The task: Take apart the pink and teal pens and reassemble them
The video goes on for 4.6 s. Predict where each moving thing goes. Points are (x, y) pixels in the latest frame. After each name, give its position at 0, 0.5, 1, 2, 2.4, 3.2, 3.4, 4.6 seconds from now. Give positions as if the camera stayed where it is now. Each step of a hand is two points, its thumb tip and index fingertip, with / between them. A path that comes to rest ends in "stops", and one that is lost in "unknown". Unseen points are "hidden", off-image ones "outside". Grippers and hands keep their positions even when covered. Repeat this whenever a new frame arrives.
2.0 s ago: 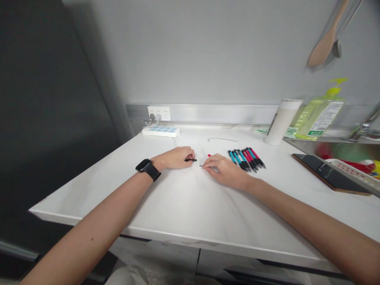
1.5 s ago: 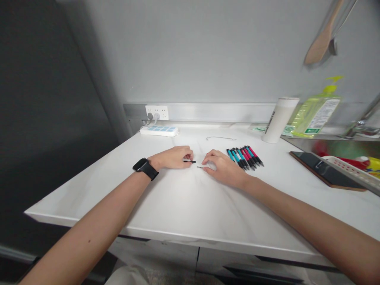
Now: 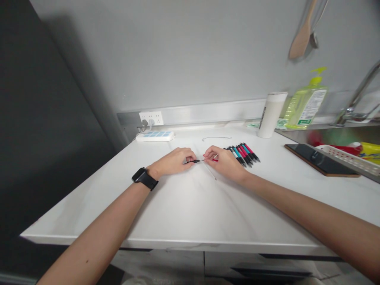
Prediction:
black pen grip and tip: (192, 162) (193, 161) (193, 161) (192, 156) (192, 152) (197, 156) (197, 156) (190, 167)
thin white ink refill: (212, 173) (212, 173) (212, 173) (205, 168) (206, 155) (217, 144) (214, 146) (193, 156)
left hand: (192, 163)/(195, 163) (195, 163)/(197, 162) (196, 162)/(198, 164) (191, 160)/(194, 153) (192, 156)/(192, 154) (197, 158)/(199, 158) (197, 159)/(200, 159) (193, 164)/(195, 152)
right hand: (207, 160)/(205, 158) (208, 160)/(205, 158) (206, 159)/(202, 154) (211, 168)/(211, 171) (214, 155)/(207, 155) (209, 147)/(215, 144) (207, 150)/(212, 146) (211, 163)/(208, 162)

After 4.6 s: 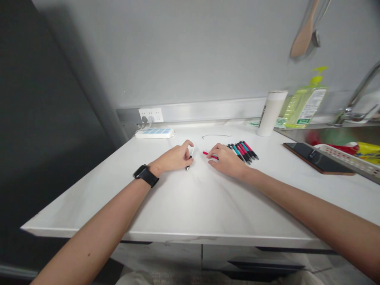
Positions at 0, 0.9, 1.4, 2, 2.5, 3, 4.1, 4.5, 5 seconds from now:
left hand: (192, 161)/(195, 149) (199, 156)/(199, 158) (193, 149)/(192, 150) (191, 150)/(190, 150) (190, 148)/(192, 150) (189, 152)/(192, 152) (195, 155)/(197, 155) (199, 152)/(199, 151) (203, 152)/(200, 151)

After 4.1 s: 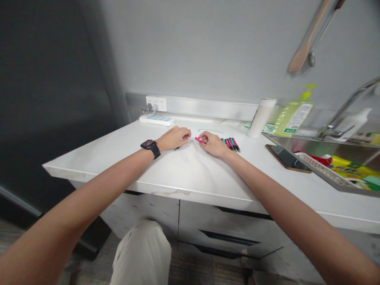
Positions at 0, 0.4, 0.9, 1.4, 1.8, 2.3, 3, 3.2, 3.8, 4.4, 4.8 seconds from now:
pink pen barrel: (201, 141) (199, 141) (198, 141) (205, 138) (209, 136) (207, 133) (204, 136) (203, 137) (205, 134) (203, 130) (205, 129)
black pen grip and tip: (178, 148) (178, 148) (178, 148) (177, 148) (187, 138) (183, 137) (186, 136) (188, 137) (194, 143) stops
thin white ink refill: hidden hidden hidden hidden (191, 127) (189, 129) (192, 136) (193, 137) hidden hidden hidden
left hand: (187, 139)/(189, 140) (191, 137)/(191, 137) (193, 137)/(192, 137) (183, 147)/(181, 143) (189, 137)/(189, 134) (186, 137)/(184, 135) (187, 139)/(188, 139) (189, 140)/(191, 138) (194, 149)/(194, 144) (198, 148)/(198, 147) (198, 146)/(198, 145)
right hand: (202, 144)/(198, 139) (201, 144)/(196, 140) (199, 143)/(195, 139) (203, 137)/(202, 132) (207, 135)/(206, 130) (206, 134)/(203, 131) (203, 137)/(204, 133) (203, 139)/(204, 133) (205, 134)/(209, 127) (204, 129)/(208, 122) (206, 128)/(209, 122)

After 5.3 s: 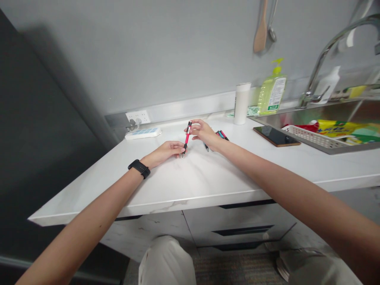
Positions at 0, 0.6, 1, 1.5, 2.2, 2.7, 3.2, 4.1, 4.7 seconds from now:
right hand: (188, 132)/(190, 124) (186, 132)/(189, 123) (183, 133)/(187, 132) (182, 132)/(187, 133) (182, 133)/(190, 135) (182, 136)/(189, 136) (181, 134)/(186, 135) stops

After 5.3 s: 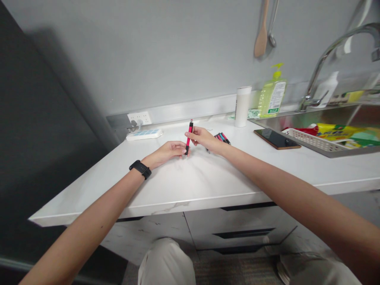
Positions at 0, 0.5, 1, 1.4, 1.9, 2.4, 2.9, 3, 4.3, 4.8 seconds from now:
pink pen barrel: (189, 134) (190, 134) (188, 137) (188, 139) (191, 138) (190, 136) (194, 134) (195, 133) (198, 133) (201, 132)
black pen grip and tip: (186, 150) (187, 151) (184, 155) (186, 155) (195, 154) (193, 153) (195, 150) (197, 148) (197, 146) (200, 150)
left hand: (188, 152)/(190, 150) (188, 152)/(191, 150) (189, 155)/(186, 151) (188, 157)/(187, 152) (180, 147)/(180, 149) (175, 153)/(170, 158) (176, 154)/(169, 159) (176, 154)/(169, 158) (191, 122)/(190, 129) (203, 137)/(199, 136)
right hand: (182, 134)/(190, 136) (183, 134)/(190, 137) (183, 134)/(188, 138) (187, 137)/(184, 138) (189, 136)/(184, 124) (188, 133)/(185, 123) (192, 131)/(190, 122) (194, 131)/(190, 120) (197, 131)/(196, 128) (201, 132)/(199, 126)

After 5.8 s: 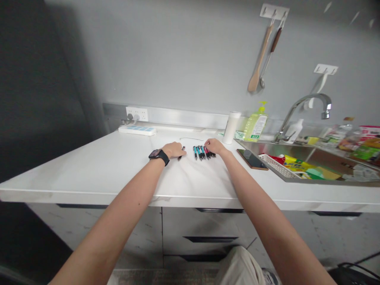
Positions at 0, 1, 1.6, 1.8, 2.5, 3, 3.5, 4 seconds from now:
pink pen barrel: (182, 150) (165, 143) (136, 149) stops
black pen grip and tip: (179, 158) (159, 150) (131, 155) stops
teal pen with black grip: (195, 152) (190, 146) (171, 153) (155, 148) (140, 149) stops
left hand: (186, 153)/(180, 153) (166, 147)/(162, 146) (138, 149)/(132, 152) (138, 149)/(131, 153) (136, 151)/(131, 154) (138, 150)/(132, 154) stops
right hand: (207, 146)/(205, 147) (192, 148)/(193, 151) (176, 155)/(177, 156) (158, 150)/(161, 152) (138, 155)/(140, 151) (134, 156)/(135, 155) (132, 157)/(136, 155) (194, 143)/(194, 142)

